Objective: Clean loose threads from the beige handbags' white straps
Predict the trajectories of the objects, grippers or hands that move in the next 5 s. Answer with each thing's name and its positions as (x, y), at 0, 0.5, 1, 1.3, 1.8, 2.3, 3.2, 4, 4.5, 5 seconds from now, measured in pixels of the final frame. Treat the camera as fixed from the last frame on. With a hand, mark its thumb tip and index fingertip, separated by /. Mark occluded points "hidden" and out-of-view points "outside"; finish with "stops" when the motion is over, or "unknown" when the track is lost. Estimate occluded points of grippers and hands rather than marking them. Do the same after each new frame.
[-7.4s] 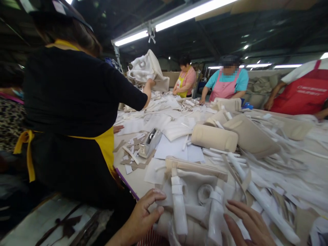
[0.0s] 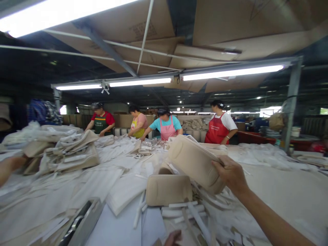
beige handbag with white-wrapped straps: (196, 164) (105, 236) (103, 239) (102, 240) outside outside outside outside outside outside
right hand: (214, 162)/(215, 163) (143, 244)/(141, 242) outside outside/(208, 225) (225, 181)/(210, 167) outside outside outside unknown

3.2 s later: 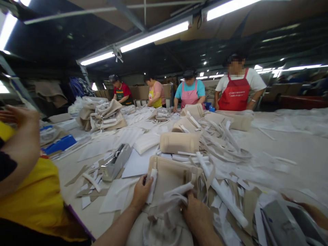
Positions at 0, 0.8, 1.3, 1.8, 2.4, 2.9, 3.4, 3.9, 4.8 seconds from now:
beige handbag with white-wrapped straps: (173, 188) (171, 195) (152, 214) (161, 208) (156, 202) (162, 199) (166, 196) (162, 202) (165, 196)
left hand: (152, 178)/(150, 175) (149, 179)/(147, 175) outside outside outside unknown
right hand: (186, 202)/(187, 195) (188, 204)/(189, 201) unknown

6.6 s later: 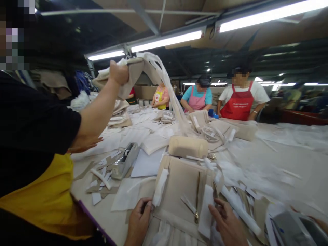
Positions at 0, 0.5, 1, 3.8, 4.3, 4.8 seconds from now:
beige handbag with white-wrapped straps: (183, 193) (184, 197) (181, 199) (182, 186) (182, 186) (185, 182)
left hand: (151, 201)/(152, 202) (150, 203)/(153, 205) (144, 210)/(147, 208) outside/(135, 221) (144, 199)/(146, 193) (151, 178)/(154, 167)

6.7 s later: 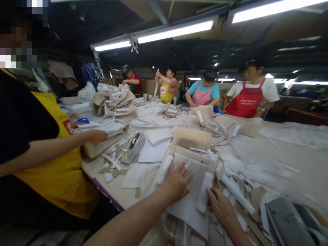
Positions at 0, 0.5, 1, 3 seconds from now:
beige handbag with white-wrapped straps: (187, 181) (186, 183) (184, 185) (115, 197)
white foam sheet: (187, 191) (159, 188) stops
left hand: (190, 194)/(194, 174) (155, 203)/(151, 201) outside/(148, 233) unknown
right hand: (208, 189)/(206, 195) (186, 230)/(184, 217) (177, 219)/(170, 210) unknown

